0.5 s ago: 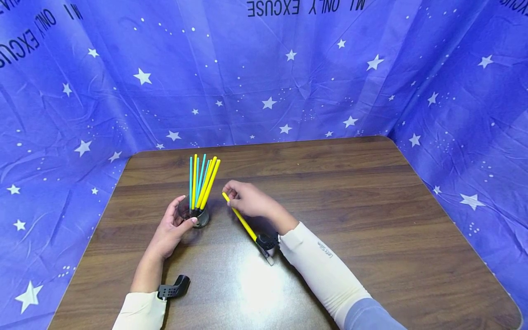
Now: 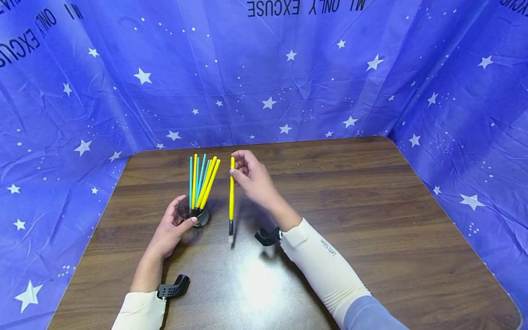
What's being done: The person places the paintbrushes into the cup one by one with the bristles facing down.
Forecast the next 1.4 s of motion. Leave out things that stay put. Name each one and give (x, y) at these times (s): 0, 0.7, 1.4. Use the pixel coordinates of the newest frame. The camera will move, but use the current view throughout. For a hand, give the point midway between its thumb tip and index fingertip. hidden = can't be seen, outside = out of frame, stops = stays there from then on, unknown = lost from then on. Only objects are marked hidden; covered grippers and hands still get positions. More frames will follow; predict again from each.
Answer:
yellow paintbrush: (232, 201) (221, 178) (208, 191)
right hand: (230, 165) (237, 150) (216, 167)

